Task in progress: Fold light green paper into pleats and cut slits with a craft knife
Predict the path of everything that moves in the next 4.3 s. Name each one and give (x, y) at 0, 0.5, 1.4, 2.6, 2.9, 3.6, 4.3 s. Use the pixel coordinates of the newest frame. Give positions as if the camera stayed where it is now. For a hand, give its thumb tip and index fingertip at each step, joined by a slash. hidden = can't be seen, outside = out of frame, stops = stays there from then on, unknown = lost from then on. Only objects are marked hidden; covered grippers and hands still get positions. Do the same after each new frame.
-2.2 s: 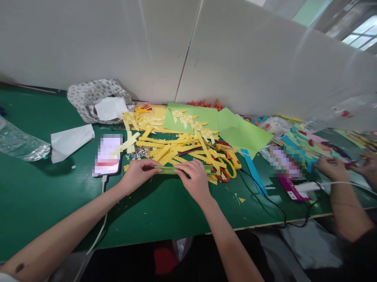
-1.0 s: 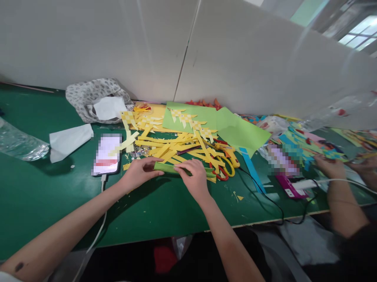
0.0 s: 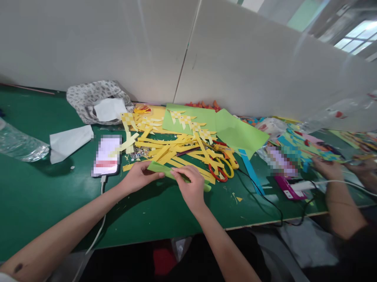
folded light green paper strip: (173, 174) (170, 174) (159, 170) (160, 172) (160, 172) (158, 164) (158, 164)
left hand: (163, 174)/(162, 172) (159, 163)/(162, 173) (162, 168)/(162, 165) (162, 168)/(163, 168) (163, 168)/(162, 168) (155, 158)/(156, 157) (156, 160)/(156, 158)
right hand: (173, 171)/(171, 172) (174, 170)/(173, 170) (170, 173)/(166, 171) (170, 173)/(169, 173) (170, 173)/(169, 174) (181, 166)/(178, 167) (179, 168)/(179, 167)

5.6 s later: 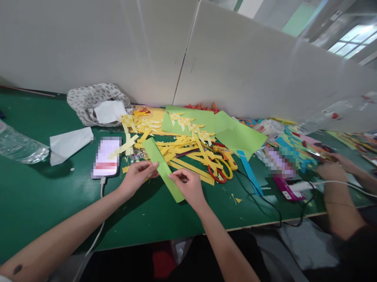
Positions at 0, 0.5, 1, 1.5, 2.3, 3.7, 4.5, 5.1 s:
folded light green paper strip: (163, 169) (163, 170) (165, 166) (169, 160) (166, 147) (169, 181) (164, 204) (162, 213)
left hand: (159, 165)/(158, 171) (163, 171)/(159, 176) (165, 176)/(161, 182) (168, 182)/(157, 189) (167, 177)/(161, 180) (168, 185)/(155, 199) (162, 177)/(147, 194) (157, 168)/(147, 185)
right hand: (169, 174)/(171, 178) (166, 175)/(170, 180) (166, 172)/(170, 178) (170, 169)/(173, 174) (168, 171)/(172, 181) (172, 169)/(175, 181) (165, 175)/(162, 185) (158, 177)/(168, 188)

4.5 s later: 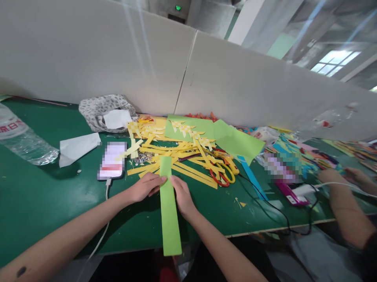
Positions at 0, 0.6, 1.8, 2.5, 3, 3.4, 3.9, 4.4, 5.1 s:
folded light green paper strip: (169, 204) (168, 213) (168, 182) (168, 183) (167, 183) (168, 184) (170, 185) (174, 176) (172, 172)
left hand: (168, 177)/(153, 194) (162, 168)/(152, 185) (160, 185)/(162, 184) (161, 183)/(158, 182) (161, 184)/(158, 181) (161, 185)/(158, 181) (162, 185)/(163, 185) (162, 178)/(161, 171) (153, 168)/(154, 165)
right hand: (170, 175)/(167, 186) (163, 177)/(173, 189) (177, 182)/(174, 185) (176, 182)/(175, 186) (175, 183)/(174, 181) (176, 184)/(175, 183) (168, 189)/(168, 183) (173, 177)/(169, 173) (177, 177)/(175, 169)

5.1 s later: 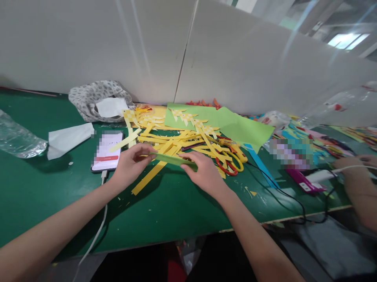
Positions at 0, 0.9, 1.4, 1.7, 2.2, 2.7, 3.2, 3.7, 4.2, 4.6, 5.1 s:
folded light green paper strip: (176, 161) (170, 170) (176, 178) (177, 180) (174, 178) (167, 176) (166, 176) (169, 177) (176, 177) (177, 165) (172, 167)
left hand: (154, 157)/(155, 154) (160, 174)/(161, 171) (163, 181)/(169, 182) (167, 182)/(165, 184) (164, 182)/(169, 182) (158, 179)/(156, 177) (158, 174)/(152, 173) (158, 179)/(153, 176) (159, 182)/(154, 177) (162, 165)/(162, 162) (159, 166)/(162, 164)
right hand: (181, 165)/(178, 157) (182, 175)/(179, 177) (192, 183)/(185, 184) (194, 183)/(189, 186) (176, 184)/(176, 183) (171, 173)/(180, 178) (172, 175)/(180, 174) (173, 181)/(179, 176) (175, 180)/(179, 177) (175, 166)/(180, 166) (172, 168)/(178, 171)

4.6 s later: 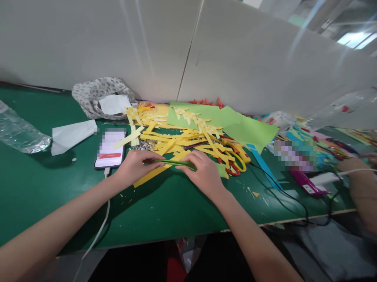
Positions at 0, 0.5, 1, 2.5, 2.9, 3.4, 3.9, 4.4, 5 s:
folded light green paper strip: (180, 164) (175, 165) (176, 169) (173, 163) (166, 167) stops
left hand: (165, 163)/(165, 161) (161, 165)/(165, 162) (164, 168)/(170, 168) (157, 163)/(160, 164) (167, 170)/(162, 165) (166, 171)/(164, 167) (168, 172)/(162, 169) (159, 169)/(162, 170) (157, 168)/(160, 172)
right hand: (178, 165)/(183, 165) (174, 167)/(181, 170) (172, 169)/(172, 169) (180, 167)/(180, 161) (171, 170)/(170, 163) (178, 167)/(172, 167) (176, 168)/(172, 169) (173, 173)/(171, 166) (174, 170)/(175, 172)

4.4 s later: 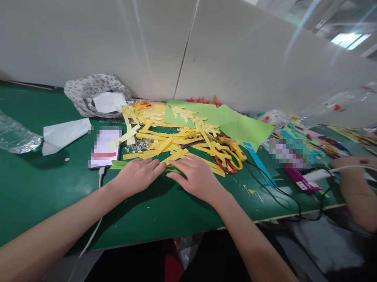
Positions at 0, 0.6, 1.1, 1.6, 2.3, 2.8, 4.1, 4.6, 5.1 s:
folded light green paper strip: (164, 168) (164, 169) (163, 166) (161, 163) (168, 160) (168, 160) (164, 170) (167, 170) (167, 173)
left hand: (155, 168)/(159, 168) (153, 167)/(157, 171) (152, 166)/(154, 170) (153, 162)/(155, 166) (158, 163)/(156, 163) (156, 161)/(159, 161) (148, 161)/(156, 159) (153, 162)/(157, 162) (159, 170)/(159, 174)
right hand: (170, 171)/(168, 164) (170, 169)/(172, 171) (172, 169)/(167, 166) (175, 164)/(177, 166) (181, 161)/(183, 163) (183, 162)/(177, 164) (165, 173)/(168, 174) (167, 171)/(172, 173) (170, 171)/(173, 172)

